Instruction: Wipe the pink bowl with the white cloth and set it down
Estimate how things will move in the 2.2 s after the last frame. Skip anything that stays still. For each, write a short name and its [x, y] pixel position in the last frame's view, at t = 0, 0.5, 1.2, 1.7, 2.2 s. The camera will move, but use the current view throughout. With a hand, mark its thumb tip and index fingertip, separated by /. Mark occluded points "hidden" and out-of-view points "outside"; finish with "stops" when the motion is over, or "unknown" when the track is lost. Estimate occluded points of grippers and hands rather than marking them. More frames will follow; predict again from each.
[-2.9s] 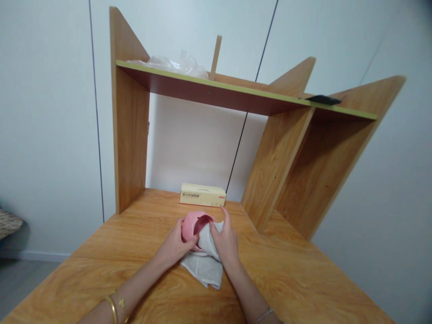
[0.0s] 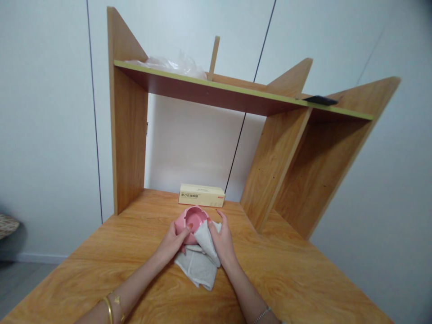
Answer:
pink bowl: [192, 224] [178, 216] [231, 220] [238, 232] [240, 232]
left hand: [192, 225]/[186, 228] [174, 214]/[176, 220] [189, 228]/[192, 226] [187, 234]/[192, 236] [186, 232]/[190, 233]
right hand: [211, 220]/[217, 210] [197, 224]/[201, 212] [245, 218]/[240, 218] [248, 225]/[251, 224] [209, 252]/[205, 249]

